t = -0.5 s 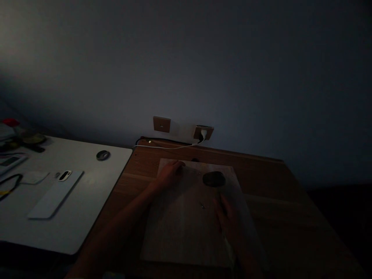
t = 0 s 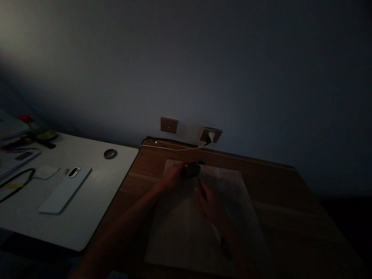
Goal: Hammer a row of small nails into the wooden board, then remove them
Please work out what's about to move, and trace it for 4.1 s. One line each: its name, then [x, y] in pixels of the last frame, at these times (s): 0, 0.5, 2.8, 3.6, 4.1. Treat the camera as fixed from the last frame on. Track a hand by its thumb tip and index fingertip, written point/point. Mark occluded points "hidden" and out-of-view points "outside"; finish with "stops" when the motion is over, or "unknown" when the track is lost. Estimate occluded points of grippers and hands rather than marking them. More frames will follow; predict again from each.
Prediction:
black mallet with white grip: [201, 188] [220, 192] hidden [201, 189] [221, 220]
left hand: [185, 175]/[190, 166] [191, 179]/[196, 172] [180, 174]/[183, 168] [178, 174]/[182, 165] [174, 168]/[175, 169]
right hand: [196, 187]/[194, 183] [216, 190]/[213, 193] unknown

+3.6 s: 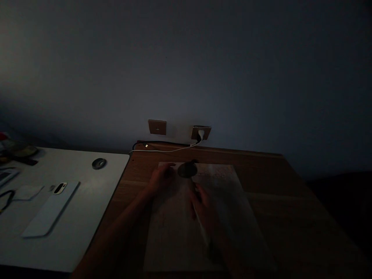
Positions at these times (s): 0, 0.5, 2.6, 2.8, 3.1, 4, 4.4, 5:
black mallet with white grip: [194, 190] [217, 217] [292, 215] [292, 215] [292, 215] [233, 212] [226, 213] [225, 216]
square wooden board: [202, 212] [202, 212] [279, 209] [244, 203] [205, 203] [198, 203] stops
left hand: [173, 176]/[175, 166] [167, 170]/[169, 172] [241, 229]/[250, 216] [202, 215]/[215, 206] [161, 212]/[174, 203] [168, 207]/[176, 195] [181, 185]/[183, 174] [174, 167]/[181, 164]
right hand: [190, 189]/[186, 189] [216, 210]/[209, 207] unknown

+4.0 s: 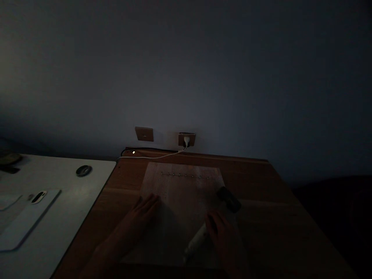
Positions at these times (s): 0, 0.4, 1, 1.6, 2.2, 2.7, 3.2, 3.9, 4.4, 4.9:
black mallet with white grip: [215, 219] [209, 220] [207, 222] stops
bunch of small nails: [185, 176] [185, 176] hidden hidden hidden hidden hidden hidden hidden [173, 166]
left hand: [152, 215]/[161, 202] [165, 192]/[168, 181] [160, 173]/[167, 171] [163, 171]/[169, 169] [166, 174]/[170, 177] [170, 173]/[173, 176] [172, 173]/[174, 175] [173, 173]/[176, 175] [176, 159]/[173, 163] [171, 158]/[170, 160]
right hand: [208, 218]/[202, 214] [202, 219]/[198, 218] [213, 199]/[212, 199] [207, 176]/[205, 177] [202, 176]/[198, 178] [197, 176]/[191, 174] [196, 176]/[189, 175] [188, 175]/[183, 174] [183, 175]/[178, 175] [183, 175]/[178, 177]

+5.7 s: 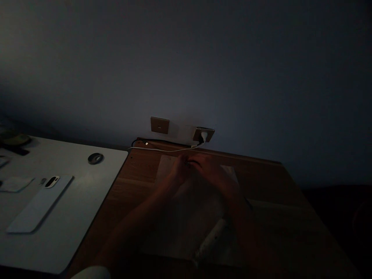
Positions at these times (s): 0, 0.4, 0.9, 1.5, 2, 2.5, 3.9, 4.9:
square wooden board: [196, 206] [196, 206] [196, 206] [196, 206] [197, 208] [157, 202] [202, 213] [203, 214]
left hand: [189, 155]/[189, 157] [197, 165]/[199, 166] [207, 191]/[209, 193] [153, 205]/[153, 189] [149, 208]/[150, 204] [98, 194]/[97, 197] [153, 205]/[155, 202] [218, 251]/[224, 232]
right hand: [192, 163]/[185, 162] [206, 162]/[199, 158] [233, 199]/[226, 192] [254, 225]/[250, 218] [244, 215]/[245, 208] [204, 206]/[207, 195] [252, 223]/[254, 218] [245, 222]/[242, 213]

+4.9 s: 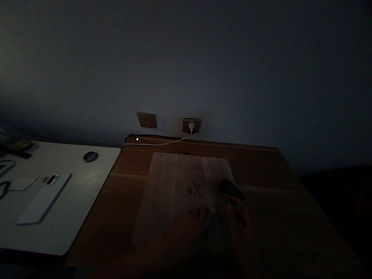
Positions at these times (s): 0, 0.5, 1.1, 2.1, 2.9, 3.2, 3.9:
black mallet with white grip: [216, 208] [163, 188] [138, 188] [143, 182] [144, 183] [150, 179] [155, 176]
left hand: [205, 234]/[213, 217] [154, 206]/[160, 201] [129, 198]/[130, 202] [133, 196]/[133, 198] [134, 196]/[135, 198] [141, 191]/[139, 196] [145, 188]/[142, 190]
right hand: [230, 207]/[230, 199] [228, 205]/[228, 200] [204, 181]/[202, 180] [182, 169]/[177, 169] [171, 165]/[166, 161] [170, 167]/[168, 159] unknown

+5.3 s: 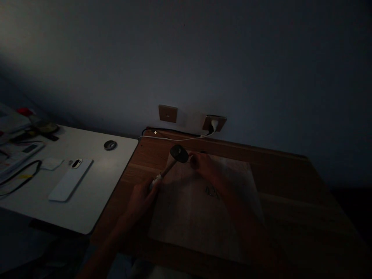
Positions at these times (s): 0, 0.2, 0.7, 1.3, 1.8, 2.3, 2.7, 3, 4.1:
black mallet with white grip: [165, 171] [166, 171] [173, 171] [173, 172] [167, 175] [166, 175] [166, 174] [168, 174] [182, 170]
left hand: [160, 181]/[159, 187] [161, 182]/[158, 188] [166, 181]/[162, 186] [166, 182]/[162, 188] [163, 185]/[159, 191] [160, 186]/[157, 191] [161, 184]/[158, 192] [163, 184]/[160, 192] [175, 179]/[169, 182]
right hand: [193, 164]/[186, 157] [193, 164]/[186, 157] [195, 164]/[192, 155] [214, 188]/[205, 188] [210, 185]/[203, 188] [198, 182]/[192, 184] [199, 163]/[195, 163] [198, 164]/[195, 164] [221, 176]/[214, 174]

